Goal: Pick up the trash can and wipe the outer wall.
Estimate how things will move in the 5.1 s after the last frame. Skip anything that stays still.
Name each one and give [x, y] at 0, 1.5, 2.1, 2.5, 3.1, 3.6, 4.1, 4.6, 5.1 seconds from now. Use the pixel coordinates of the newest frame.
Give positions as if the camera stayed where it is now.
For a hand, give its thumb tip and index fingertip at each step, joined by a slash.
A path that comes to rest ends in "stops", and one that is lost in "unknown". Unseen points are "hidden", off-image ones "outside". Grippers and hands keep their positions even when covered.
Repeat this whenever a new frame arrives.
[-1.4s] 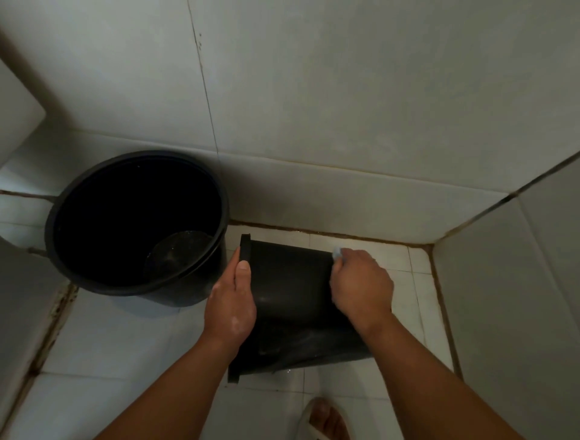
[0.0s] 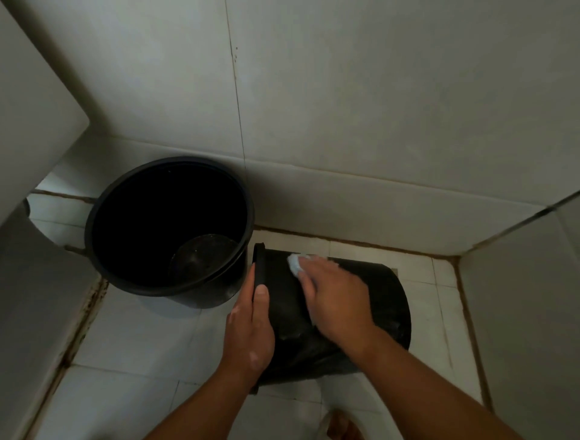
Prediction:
black trash can with white deer logo: [326, 318] [325, 316] [327, 320] [328, 320] [327, 317] [328, 318] [331, 313] [333, 328] [332, 328]
light blue cloth: [297, 265] [320, 286] [318, 300] [308, 290] [299, 308] [294, 301] [369, 268] [379, 284] [359, 295]
left hand: [261, 282]/[255, 258] [260, 274]/[258, 253] [262, 274]/[260, 254] [263, 276]/[260, 256] [262, 269]/[262, 253] [262, 273]/[261, 255] [262, 299]/[257, 269] [265, 282]/[265, 258] [264, 279]/[267, 258]
right hand: [301, 271]/[298, 259] [308, 304]/[309, 281] [312, 322]/[309, 294] [297, 314]/[298, 283] [290, 347]/[269, 324] [292, 335]/[277, 307] [373, 262]/[371, 264] [381, 270]/[378, 276] [346, 314]/[356, 285]

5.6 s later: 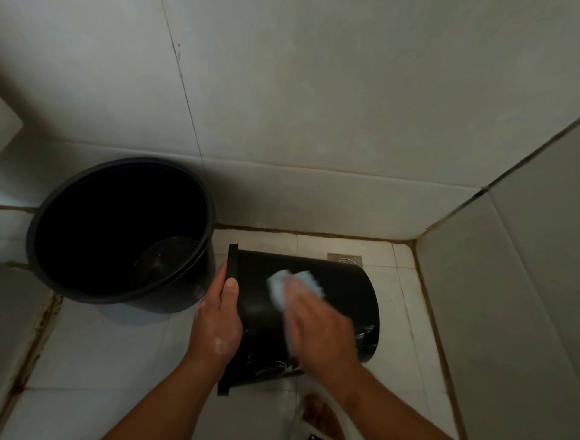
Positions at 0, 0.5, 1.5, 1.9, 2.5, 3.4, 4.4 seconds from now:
black trash can with white deer logo: [297, 317] [298, 316] [294, 311] [293, 312] [294, 310] [291, 297] [292, 300]
light blue cloth: [293, 289] [263, 304] [260, 309] [270, 285] [289, 283] [289, 256] [293, 253]
left hand: [227, 277]/[227, 257] [229, 276]/[227, 257] [225, 265]/[220, 250] [223, 271]/[219, 254] [223, 267]/[219, 252] [223, 280]/[220, 255] [222, 274]/[223, 252]
right hand: [287, 314]/[287, 283] [265, 336]/[247, 306] [264, 342]/[240, 313] [264, 307]/[259, 278] [278, 310]/[281, 276] [292, 272]/[288, 246] [300, 259]/[299, 241]

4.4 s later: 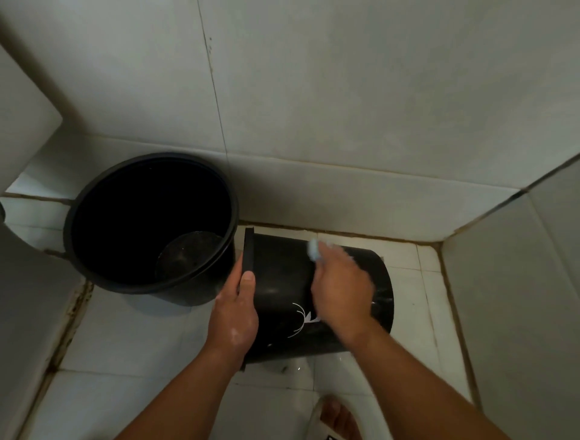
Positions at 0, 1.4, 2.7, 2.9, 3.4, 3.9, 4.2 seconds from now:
light blue cloth: [316, 250] [359, 286] [344, 283] [346, 275] [361, 273] [300, 289] [334, 281]
right hand: [323, 257]/[323, 238] [353, 281]/[361, 235] [351, 269]/[352, 250] [332, 279]/[329, 252] [334, 280]/[344, 250] [280, 313]/[280, 269] [304, 286]/[316, 253]

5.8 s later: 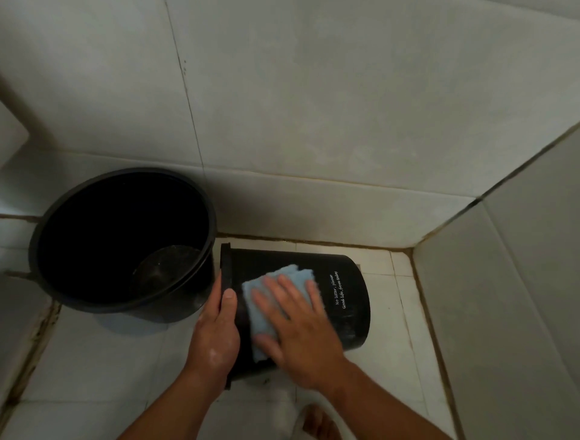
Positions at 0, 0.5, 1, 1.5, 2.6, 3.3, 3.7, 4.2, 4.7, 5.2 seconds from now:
light blue cloth: [277, 306] [271, 302] [285, 297] [343, 268] [273, 310] [334, 299] [272, 317] [278, 300] [290, 282] [353, 284]
left hand: [225, 285]/[222, 264] [226, 288]/[226, 270] [229, 282]/[235, 269] [234, 300]/[228, 271] [226, 289]/[226, 269] [233, 282]/[232, 267] [232, 282]/[232, 267] [230, 280]/[234, 268] [234, 284]/[240, 267] [235, 279]/[235, 265]
right hand: [256, 332]/[260, 285] [239, 336]/[240, 291] [251, 325]/[261, 281] [322, 261]/[328, 247] [250, 342]/[249, 295] [312, 316]/[320, 280] [244, 354]/[243, 309] [250, 321]/[257, 279] [258, 293]/[267, 261] [336, 290]/[347, 266]

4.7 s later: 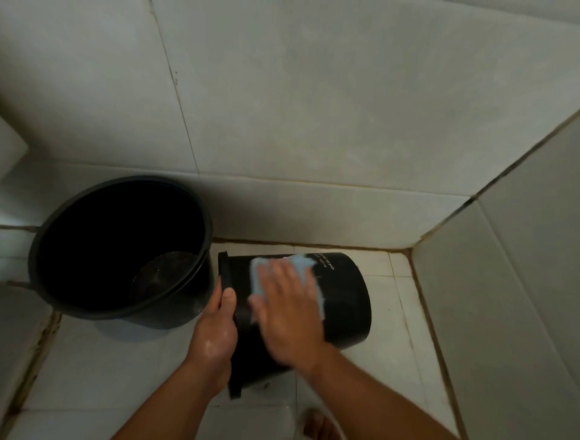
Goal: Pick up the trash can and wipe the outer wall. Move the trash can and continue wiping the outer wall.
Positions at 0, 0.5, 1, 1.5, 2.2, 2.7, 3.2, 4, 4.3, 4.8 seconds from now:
black trash can with white deer logo: [292, 312] [291, 316] [291, 313] [294, 270] [289, 258] [299, 254] stops
plain black trash can: [123, 252] [123, 252] [123, 252] [123, 252] [123, 252] [124, 259] [83, 272] [129, 375] [119, 379] [117, 373]
light blue cloth: [285, 285] [349, 285] [394, 322] [395, 297] [372, 292] [262, 303] [229, 317] [148, 370] [115, 342] [106, 359]
left hand: [230, 288]/[236, 271] [231, 284]/[231, 269] [235, 285]/[249, 278] [307, 277]/[319, 256] [309, 309]/[318, 271] [171, 288]/[172, 263] [126, 289]/[131, 264] [12, 422]/[50, 394] [12, 431]/[50, 410] [16, 418]/[50, 392]
right hand: [254, 297]/[262, 264] [332, 292]/[343, 268] [407, 307]/[395, 304] [428, 271]/[392, 263] [407, 266]/[369, 262] [291, 256]/[255, 262] [249, 268]/[221, 282] [142, 359]/[139, 332] [118, 335]/[122, 298] [109, 383]/[99, 348]

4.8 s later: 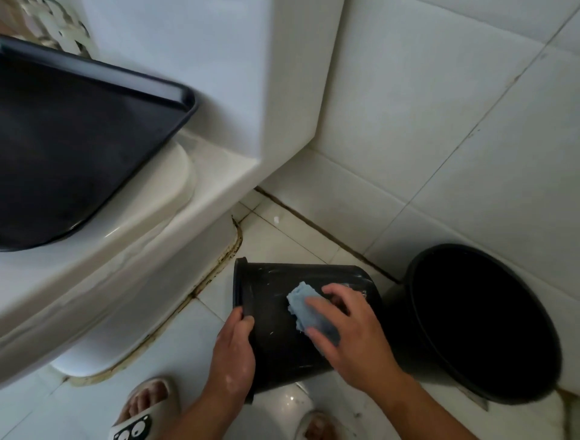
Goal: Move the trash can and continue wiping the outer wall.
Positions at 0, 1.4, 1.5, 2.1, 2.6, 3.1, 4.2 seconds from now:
plain black trash can: [305, 325] [298, 313] [298, 314] [297, 313] [301, 319] [292, 320] [292, 320]
light blue cloth: [311, 311] [263, 299] [295, 285] [261, 292] [280, 304] [295, 297] [274, 290]
left hand: [246, 311]/[263, 307] [244, 306]/[257, 296] [244, 305]/[251, 291] [242, 304]/[248, 288] [242, 301]/[250, 295] [228, 289]/[233, 281] [227, 289]/[236, 285]
right hand: [309, 330]/[308, 299] [260, 329]/[255, 304] [301, 301]/[296, 279] [245, 333]/[251, 295] [274, 334]/[277, 301] [295, 325]/[297, 291] [272, 314]/[273, 286]

